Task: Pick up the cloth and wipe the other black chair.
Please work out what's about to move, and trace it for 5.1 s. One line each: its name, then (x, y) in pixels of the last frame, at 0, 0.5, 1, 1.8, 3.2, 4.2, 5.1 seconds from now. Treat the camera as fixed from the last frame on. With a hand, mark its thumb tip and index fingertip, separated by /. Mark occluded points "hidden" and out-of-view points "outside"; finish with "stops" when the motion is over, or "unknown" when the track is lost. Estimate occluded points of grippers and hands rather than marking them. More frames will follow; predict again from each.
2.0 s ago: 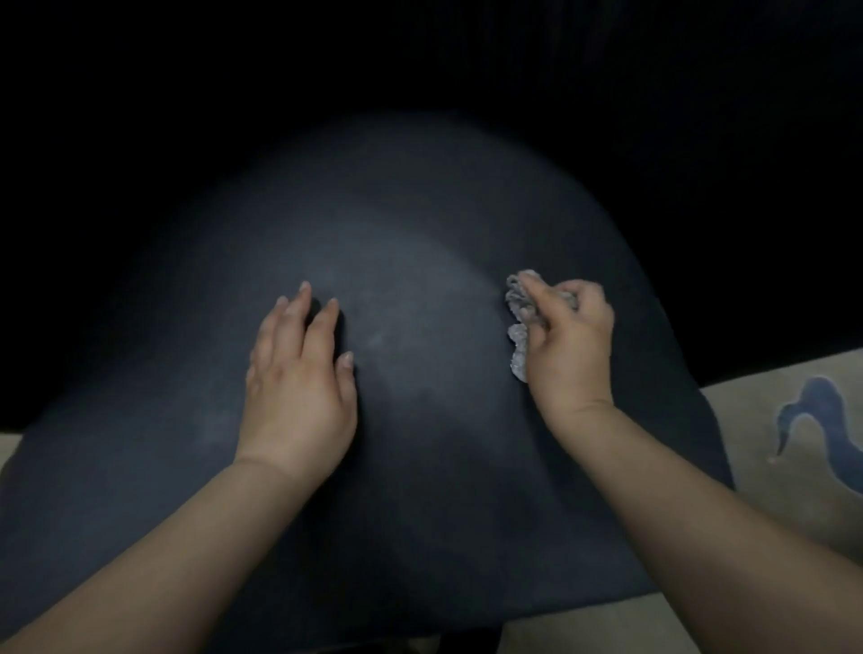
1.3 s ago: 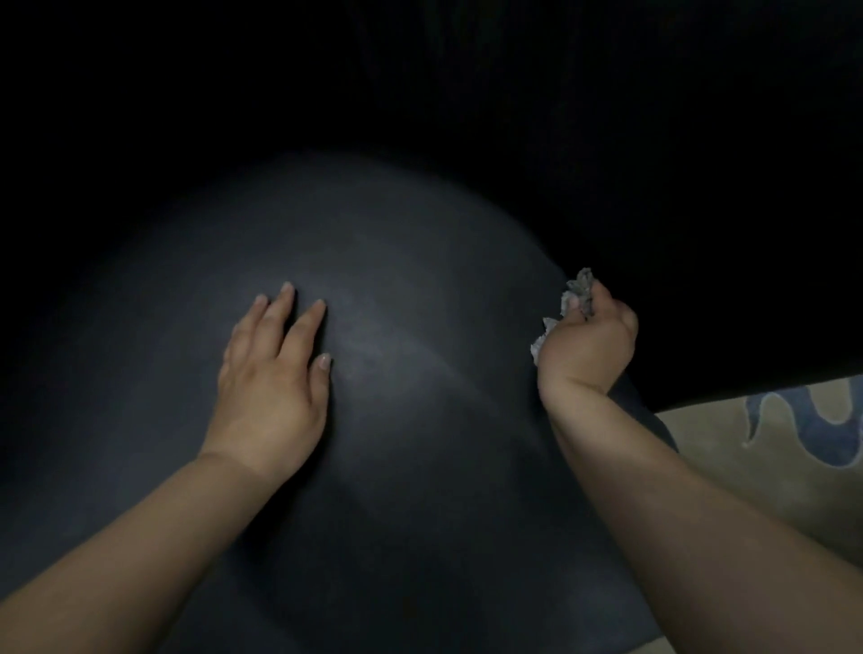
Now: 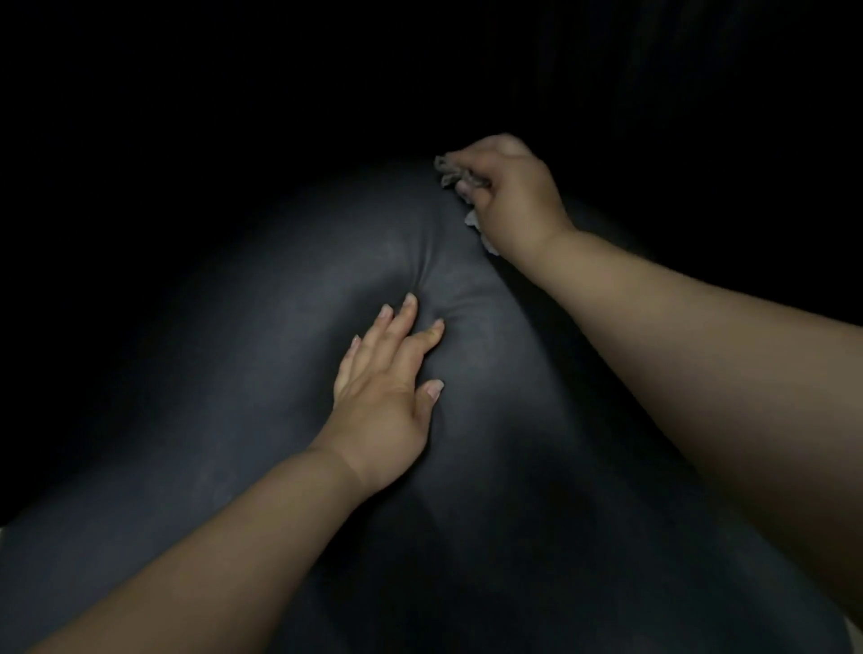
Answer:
gray cloth: (465, 189) (464, 451) (354, 361) outside hidden hidden hidden
left hand: (436, 372)/(443, 308) (388, 373)/(407, 327) (201, 467)/(228, 410) outside unknown
right hand: (471, 185)/(451, 166) (480, 464)/(446, 433) (378, 371)/(354, 336) (499, 628)/(477, 548) unknown

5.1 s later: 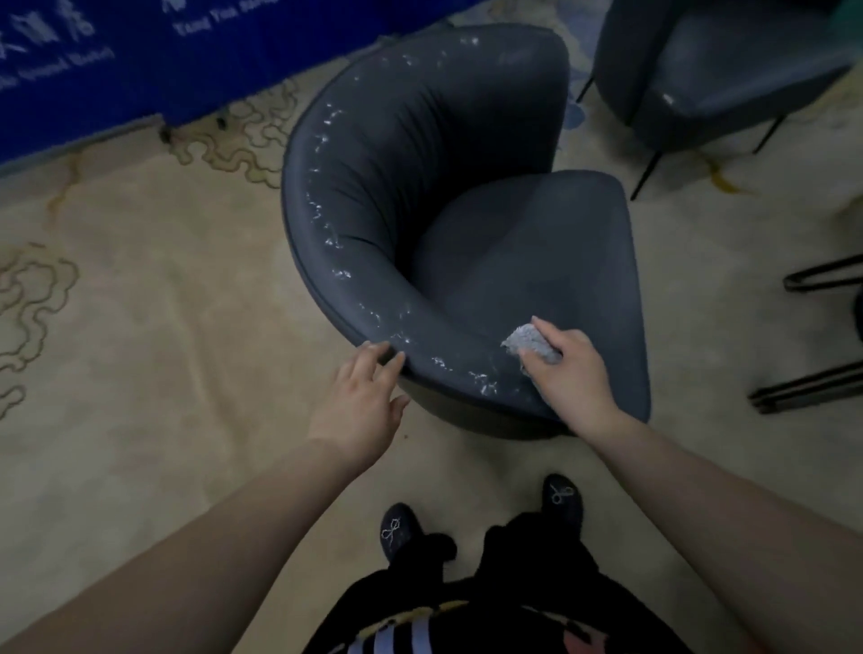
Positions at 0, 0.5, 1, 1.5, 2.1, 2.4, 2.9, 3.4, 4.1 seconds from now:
gray cloth: (530, 345) (492, 366) (494, 363) (505, 378) (472, 372) (509, 386) (500, 378) (505, 382) (424, 350)
left hand: (402, 395)/(394, 353) (415, 396)/(410, 351) (418, 397)/(413, 342) (414, 392)/(413, 339) (415, 392)/(413, 338) (415, 393)/(414, 340) (418, 395)/(413, 340) (410, 390)/(413, 338) (388, 393)/(375, 340)
right hand: (528, 348)/(534, 316) (487, 366)/(488, 334) (493, 365)/(486, 335) (500, 375)/(489, 352) (463, 376)/(455, 366) (490, 386)/(493, 383) (480, 386)/(496, 364) (489, 384)/(509, 381) (414, 361)/(417, 343)

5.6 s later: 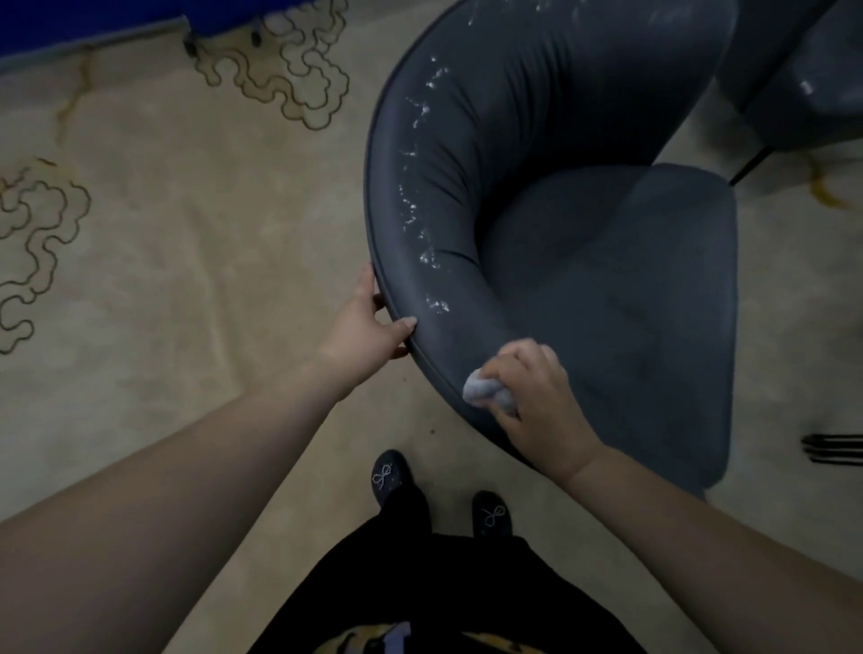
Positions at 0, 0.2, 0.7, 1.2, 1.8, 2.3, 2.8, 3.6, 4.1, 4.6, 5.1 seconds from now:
gray cloth: (487, 391) (438, 316) (420, 281) (409, 242) (421, 254) (413, 242) (403, 202) (422, 135) (440, 99) (447, 80) (442, 60)
left hand: (411, 319)/(394, 257) (410, 323)/(391, 255) (408, 323)/(388, 256) (389, 267)/(354, 204) (390, 276)/(360, 205) (390, 276)/(357, 208) (388, 242)/(361, 174) (383, 148)/(374, 117) (388, 115)/(375, 86) (402, 107)/(380, 77) (404, 118)/(384, 74)
right hand: (486, 400)/(483, 378) (429, 324)/(435, 301) (410, 290)/(418, 268) (399, 247)/(405, 227) (410, 262)/(417, 242) (402, 258)/(410, 227) (391, 209)/(400, 189) (405, 135)/(420, 128) (437, 110)/(451, 82) (441, 83)/(446, 53) (437, 58)/(444, 30)

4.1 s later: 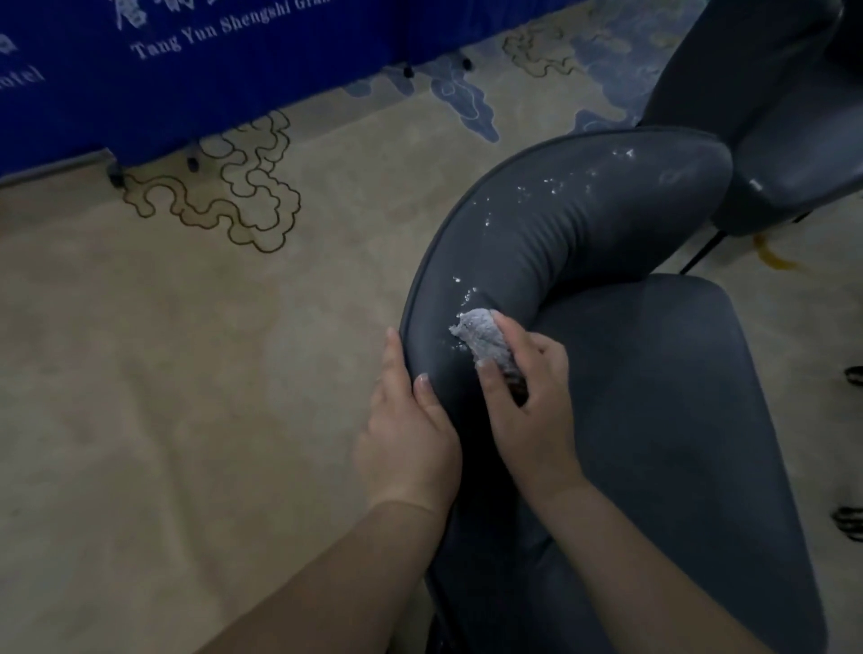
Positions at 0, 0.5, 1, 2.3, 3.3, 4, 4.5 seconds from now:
gray cloth: (485, 341) (480, 302) (469, 277) (450, 310) (453, 294) (489, 419) (493, 376)
left hand: (420, 372)/(390, 322) (444, 373)/(400, 318) (442, 375)/(405, 315) (443, 377)/(417, 321) (441, 378)/(410, 320) (425, 373)/(404, 315) (436, 363)/(411, 307)
right hand: (487, 362)/(493, 315) (474, 308)/(475, 272) (464, 277)/(466, 243) (446, 320)/(429, 287) (459, 300)/(439, 269) (489, 434)/(469, 403) (483, 383)/(479, 350)

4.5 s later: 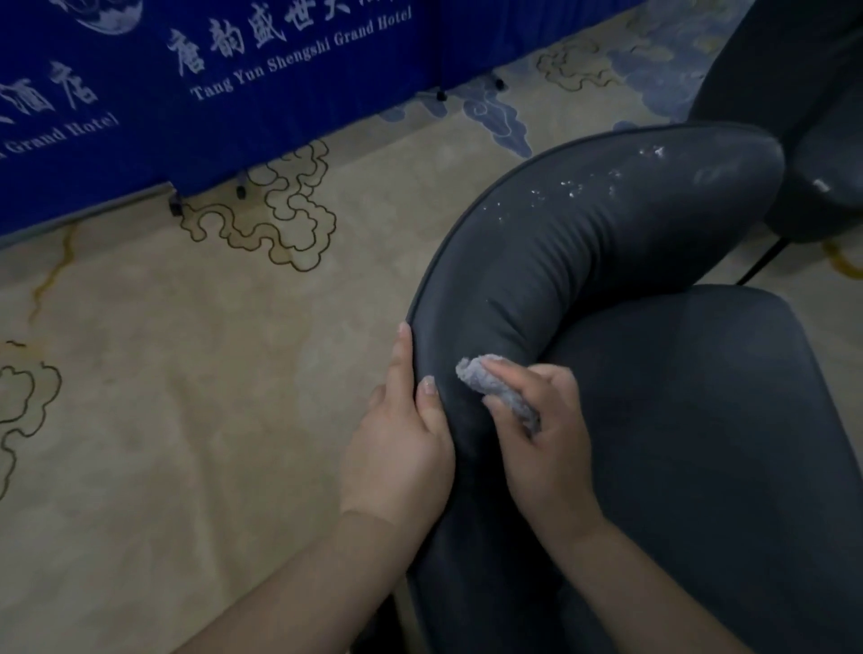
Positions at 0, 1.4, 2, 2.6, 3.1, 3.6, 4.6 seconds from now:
gray cloth: (496, 388) (506, 189) (557, 184) (596, 175) (629, 141) (606, 154) (665, 160)
left hand: (432, 372)/(408, 314) (455, 230)/(465, 220) (520, 170)/(518, 167) (554, 166)/(554, 129) (561, 165)/(559, 127) (556, 168)/(556, 130) (669, 111)/(671, 132)
right hand: (487, 396)/(480, 360) (513, 187)/(506, 165) (557, 190)/(561, 160) (601, 179)/(607, 146) (630, 155)/(640, 119) (603, 164)/(609, 129) (660, 162)/(680, 131)

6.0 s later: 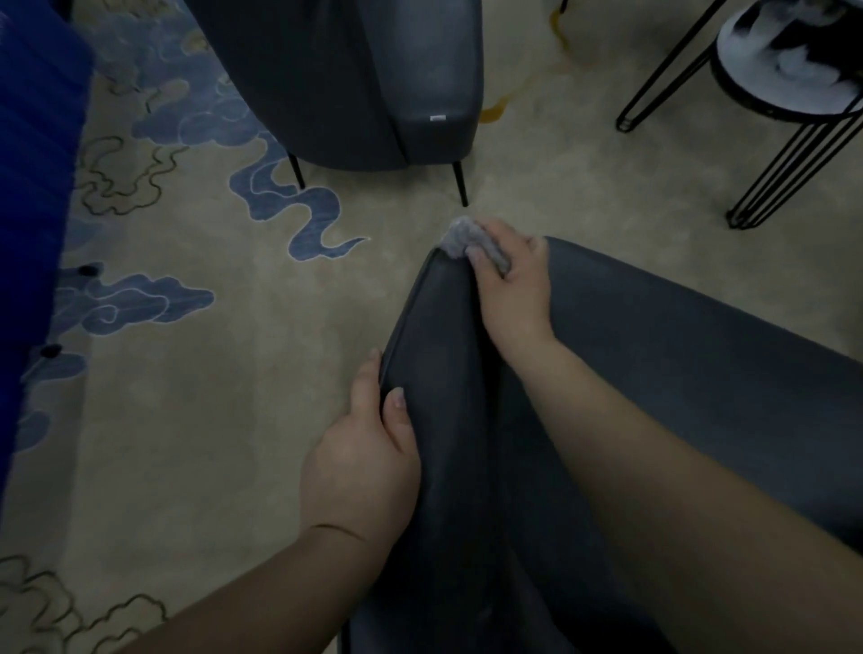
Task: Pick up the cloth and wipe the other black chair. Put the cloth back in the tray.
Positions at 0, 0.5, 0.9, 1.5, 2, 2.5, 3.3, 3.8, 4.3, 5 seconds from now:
gray cloth: (473, 243) (481, 246) (477, 425) (469, 464) (516, 560) (293, 622) (144, 191) outside outside outside
left hand: (393, 386)/(372, 335) (395, 390)/(378, 338) (396, 390)/(379, 345) (391, 383)/(374, 347) (378, 447)/(355, 387) outside outside outside outside outside
right hand: (469, 246)/(468, 215) (482, 252)/(482, 224) (467, 442)/(458, 408) (468, 481)/(460, 431) (512, 583)/(515, 499) outside/(359, 531) (110, 208)/(169, 182) outside outside outside

